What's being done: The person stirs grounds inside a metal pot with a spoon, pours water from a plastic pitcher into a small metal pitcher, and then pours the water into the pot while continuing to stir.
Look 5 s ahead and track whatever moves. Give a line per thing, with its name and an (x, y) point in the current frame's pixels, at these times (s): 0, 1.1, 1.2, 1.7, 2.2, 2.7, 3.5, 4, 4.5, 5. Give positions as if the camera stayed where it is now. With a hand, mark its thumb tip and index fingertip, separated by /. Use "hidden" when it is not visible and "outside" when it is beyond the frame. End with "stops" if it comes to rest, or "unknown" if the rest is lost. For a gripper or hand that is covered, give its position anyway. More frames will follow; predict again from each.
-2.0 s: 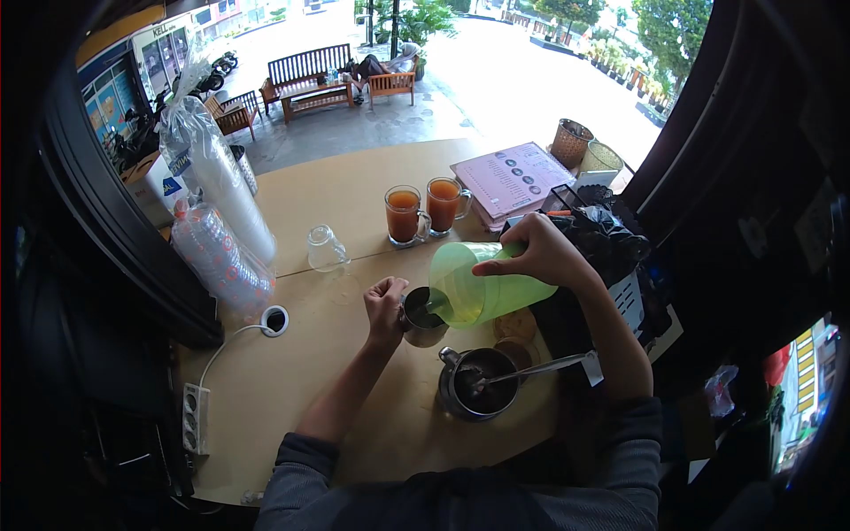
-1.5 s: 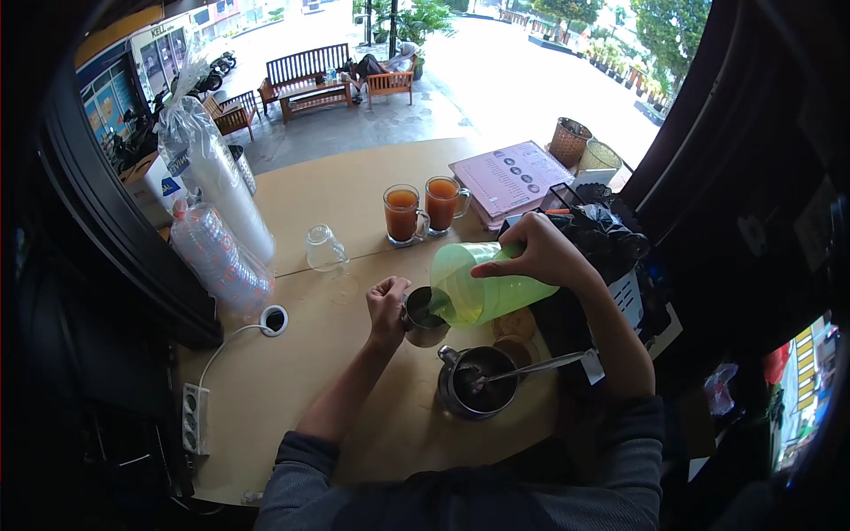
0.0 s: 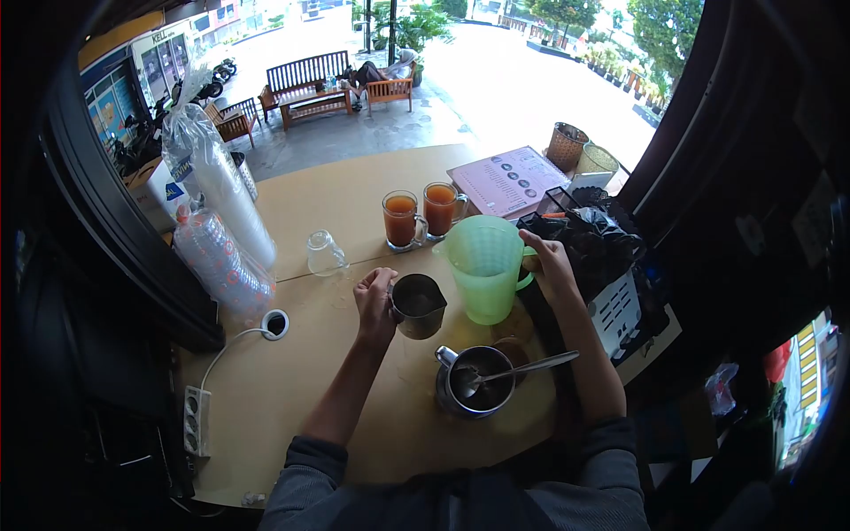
small metal pitcher: (417, 305) (419, 320) (419, 321) (412, 339) (421, 354) (427, 357) (420, 355) (398, 357) (396, 361) (409, 359)
long metal spoon: (519, 370) (519, 370) (520, 373) (527, 378) (520, 380) (526, 383) (533, 387) (520, 383) (526, 380) (543, 380)
left hand: (393, 270)/(384, 288) (400, 260)/(372, 287) (398, 261)/(371, 288) (391, 276)/(361, 308) (399, 285)/(369, 326) (407, 287)/(375, 332) (400, 290)/(371, 325) (396, 316)/(377, 326) (394, 317)/(374, 328) (399, 299)/(359, 325)
right hand: (518, 235)/(533, 263) (568, 387)/(538, 335) (559, 387)/(540, 343) (575, 393)/(559, 377) (559, 393)/(543, 382) (571, 397)/(553, 384) (549, 408)/(546, 393) (525, 407)/(532, 386) (565, 396)/(544, 385) (595, 380)/(568, 380)

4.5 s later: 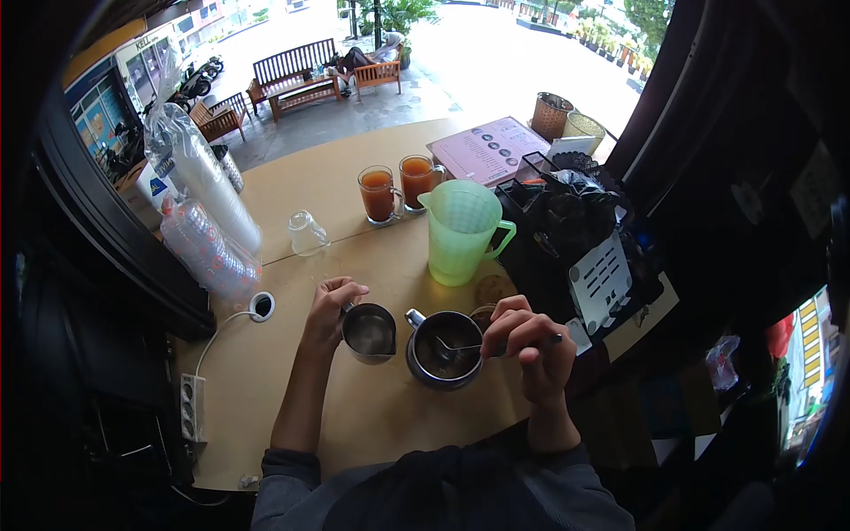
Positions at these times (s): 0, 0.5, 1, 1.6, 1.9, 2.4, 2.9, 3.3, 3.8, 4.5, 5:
small metal pitcher: (369, 332) (383, 378) (492, 480) (626, 480) (583, 421) (442, 347) (365, 332) (372, 331) (369, 322) stops
long metal spoon: (491, 345) (513, 347) (514, 354) (516, 352) (512, 354) (511, 359) (491, 345) (485, 350) (476, 351) (483, 351) (487, 364)
left hand: (365, 288)/(345, 299) (356, 264)/(319, 292) (370, 260)/(327, 294) (388, 258)/(343, 294) (382, 256)/(340, 290) (360, 256)/(323, 291) (357, 288)/(332, 307) (374, 295)/(349, 308) (366, 282)/(360, 288) (443, 388)/(448, 312) (462, 381)/(437, 314)
right hand: (524, 360)/(506, 349) (562, 343)/(536, 345) (558, 351)/(533, 350) (562, 352)/(536, 349) (553, 374)/(532, 358) (537, 397)/(526, 362) (507, 369)/(498, 346) (527, 362)/(506, 350) (492, 388)/(491, 355) (521, 357)/(496, 351) (488, 408)/(493, 377)

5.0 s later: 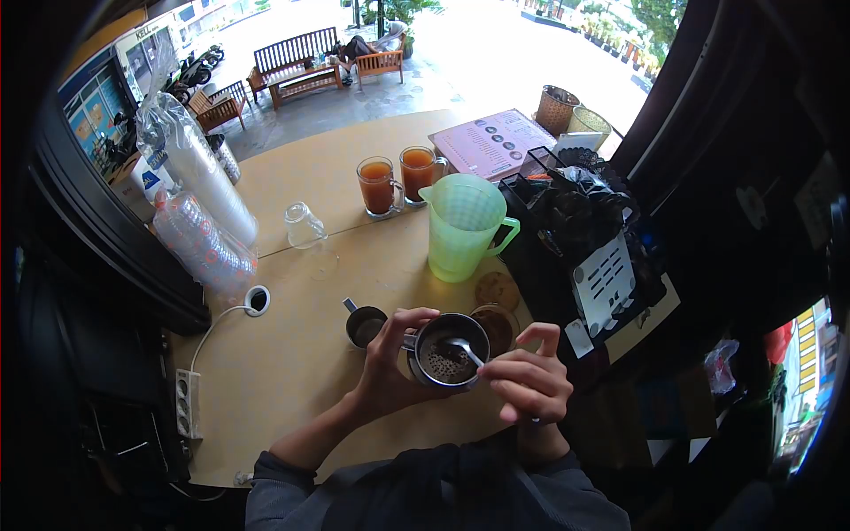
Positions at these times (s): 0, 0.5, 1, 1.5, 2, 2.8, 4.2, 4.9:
small metal pitcher: (365, 327) (365, 327) (365, 327) (365, 327) (368, 331) (369, 306) (422, 291) (419, 292)
long metal spoon: (489, 373) (484, 361) (483, 367) (483, 362) (484, 363) (501, 352) hidden (498, 361)
left hand: (461, 386)/(437, 317) (470, 369)/(413, 320) (462, 381)/(407, 329) (410, 381)/(356, 306) (342, 310)/(356, 307) (338, 274)/(355, 266) (390, 242)/(401, 223) (389, 243)/(399, 223)
right hand: (490, 421)/(495, 387) (508, 390)/(495, 361) (487, 410)/(486, 379) (501, 408)/(493, 368) (511, 401)/(496, 364) (544, 390)/(518, 356) unknown

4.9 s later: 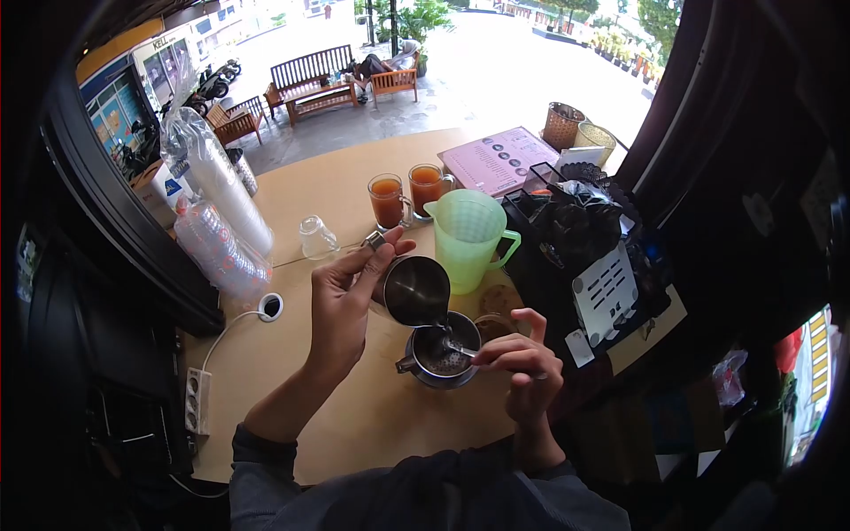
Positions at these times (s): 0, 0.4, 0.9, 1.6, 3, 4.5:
small metal pitcher: (413, 291) (411, 292) (411, 292) (412, 292) (411, 293) (386, 303)
left hand: (389, 249)/(399, 232) (388, 249)/(398, 233) (387, 249)/(398, 234) (387, 248)/(401, 236) (388, 247)/(404, 239) (361, 294)/(350, 299)
right hand: (517, 379)/(493, 362) (515, 377)/(492, 358) (520, 373)/(495, 358) (524, 367)/(498, 356) (527, 362)/(499, 353) (509, 391)/(502, 365)

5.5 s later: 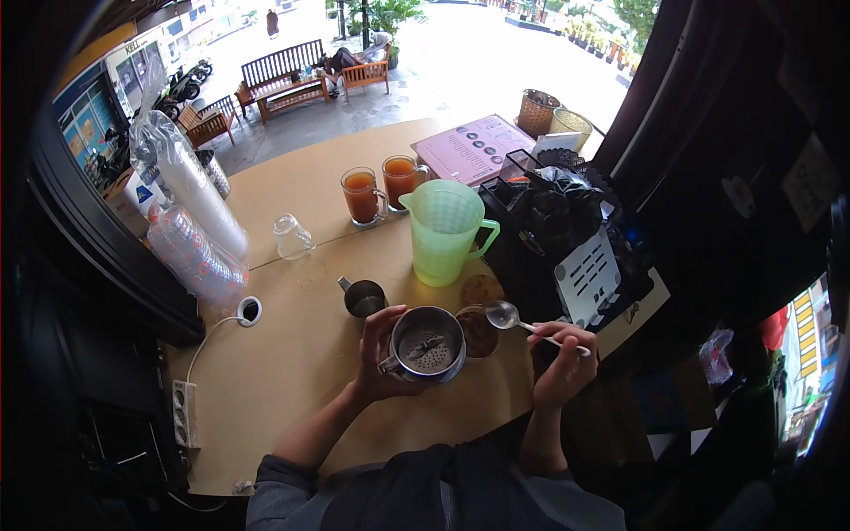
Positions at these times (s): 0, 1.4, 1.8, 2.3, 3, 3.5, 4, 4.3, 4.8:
small metal pitcher: (365, 300) (365, 300) (365, 300) (365, 300) (365, 300) (366, 305) (367, 305) (367, 302) (364, 281)
long metal spoon: (534, 331) (490, 318) (531, 319) (487, 347) (467, 354) (466, 352) (473, 350) stops
left hand: (437, 383)/(401, 308) (438, 382)/(404, 313) (438, 381)/(405, 314) (437, 381)/(406, 313) (433, 385)/(397, 308) (333, 291)/(342, 288) (343, 282)/(359, 277) (338, 278)/(355, 274) (320, 250)/(344, 242)
right hand: (578, 343)/(561, 338) (498, 308)/(496, 315) (583, 312)/(561, 318) (537, 378)/(513, 354) (491, 384)/(483, 363) (501, 401)/(479, 367) (529, 392)/(489, 366) (530, 385)/(489, 358) (527, 383)/(486, 357)

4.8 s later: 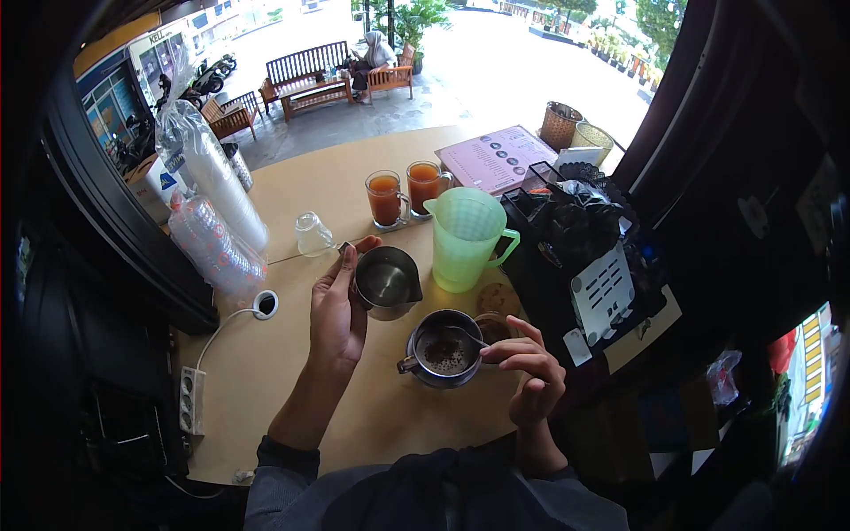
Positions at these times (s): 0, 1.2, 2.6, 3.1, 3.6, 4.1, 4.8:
small metal pitcher: (386, 281) (410, 297) (412, 292) (413, 294) (415, 293) (417, 295) (382, 289)
left hand: (346, 248)/(370, 243) (376, 255)/(401, 246) (384, 248)/(405, 242) (387, 248)/(408, 242) (387, 247)/(409, 242) (391, 248)/(415, 244) (351, 252)/(371, 251)
right hand: (541, 389)/(503, 362) (540, 388)/(503, 360) (545, 383)/(499, 363) (541, 375)/(495, 361) (534, 369)/(494, 358) (542, 361)/(501, 357) (555, 353)/(506, 354)

